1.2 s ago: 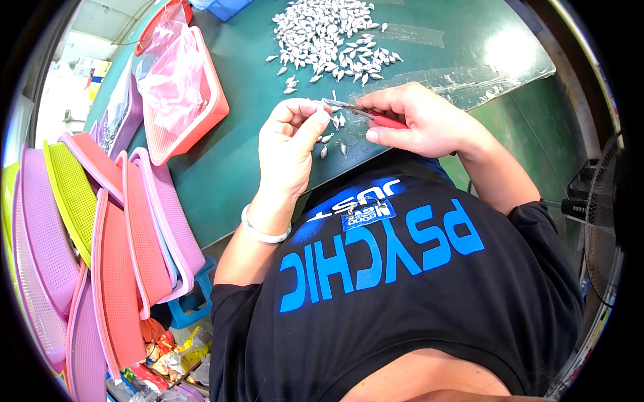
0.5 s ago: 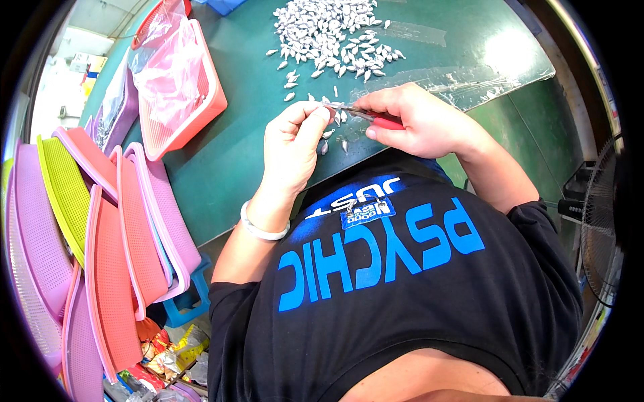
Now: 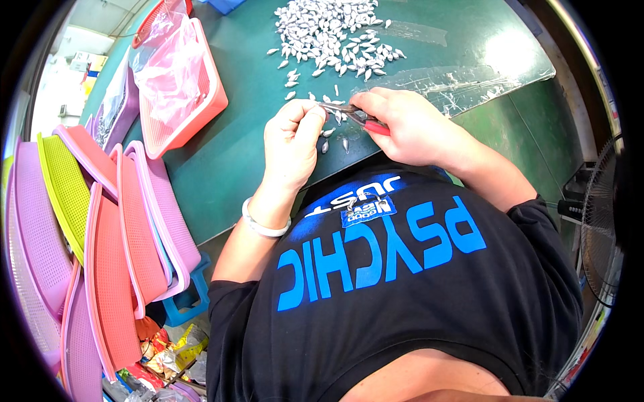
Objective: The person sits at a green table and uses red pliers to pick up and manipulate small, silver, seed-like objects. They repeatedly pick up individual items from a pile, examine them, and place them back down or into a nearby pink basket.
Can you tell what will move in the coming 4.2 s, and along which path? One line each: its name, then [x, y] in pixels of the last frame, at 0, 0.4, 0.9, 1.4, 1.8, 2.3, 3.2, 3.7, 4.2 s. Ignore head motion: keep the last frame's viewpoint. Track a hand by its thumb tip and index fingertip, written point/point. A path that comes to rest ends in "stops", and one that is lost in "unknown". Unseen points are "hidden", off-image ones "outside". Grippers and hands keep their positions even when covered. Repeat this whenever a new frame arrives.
red-handled pliers: [361, 118] [384, 85] [439, 42] [444, 40] stops
small silver teardrop piece: [322, 106] [323, 110] [298, 103] [291, 114] [291, 157] stops
small bunch of silver pieces: [334, 124] [334, 124] [334, 124] [334, 124] [334, 124] [334, 124] [326, 131] stops
left hand: [319, 109]/[326, 115] [309, 108]/[317, 105] [305, 110]/[300, 105] [297, 120]/[287, 121] [291, 161]/[287, 152] [308, 164]/[293, 136] [329, 154]/[321, 134] [333, 153]/[312, 117] [291, 120]/[287, 104]
right hand: [367, 129]/[357, 108] [386, 106]/[375, 77] [431, 54]/[442, 26] [429, 41]/[437, 18] [382, 135]/[375, 128] [356, 167]/[339, 155] [349, 154]/[332, 128] [341, 152]/[325, 119] [330, 135]/[315, 113]

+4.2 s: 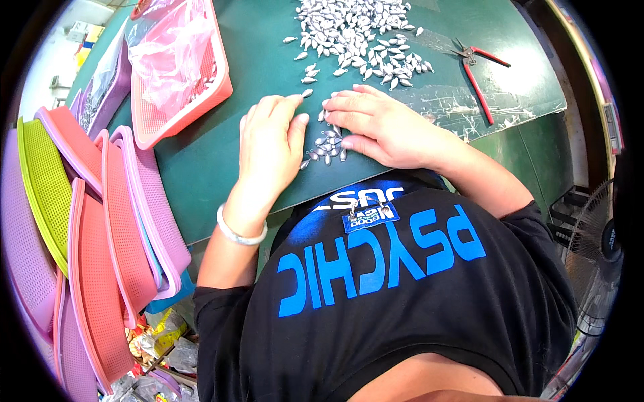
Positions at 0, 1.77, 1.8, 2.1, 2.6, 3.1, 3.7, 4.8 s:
red-handled pliers: [472, 58] [472, 58] [472, 58] [472, 58] [472, 58] [472, 58] [472, 58] [488, 53]
small silver teardrop piece: hidden hidden hidden hidden [306, 82] [306, 82] [311, 83] [321, 81]
left hand: [302, 119]/[299, 101] [343, 95]/[344, 80] [344, 96]/[344, 81] [353, 94]/[351, 79] [289, 73]/[289, 65] [284, 82]/[286, 71] [305, 88]/[300, 82] [320, 80]/[323, 69]
right hand: [344, 142]/[331, 116] [353, 90]/[333, 82] [354, 90]/[334, 82] [357, 91]/[340, 88] [330, 8]/[336, 14] outside [366, 72]/[358, 59] [483, 67]/[483, 42]

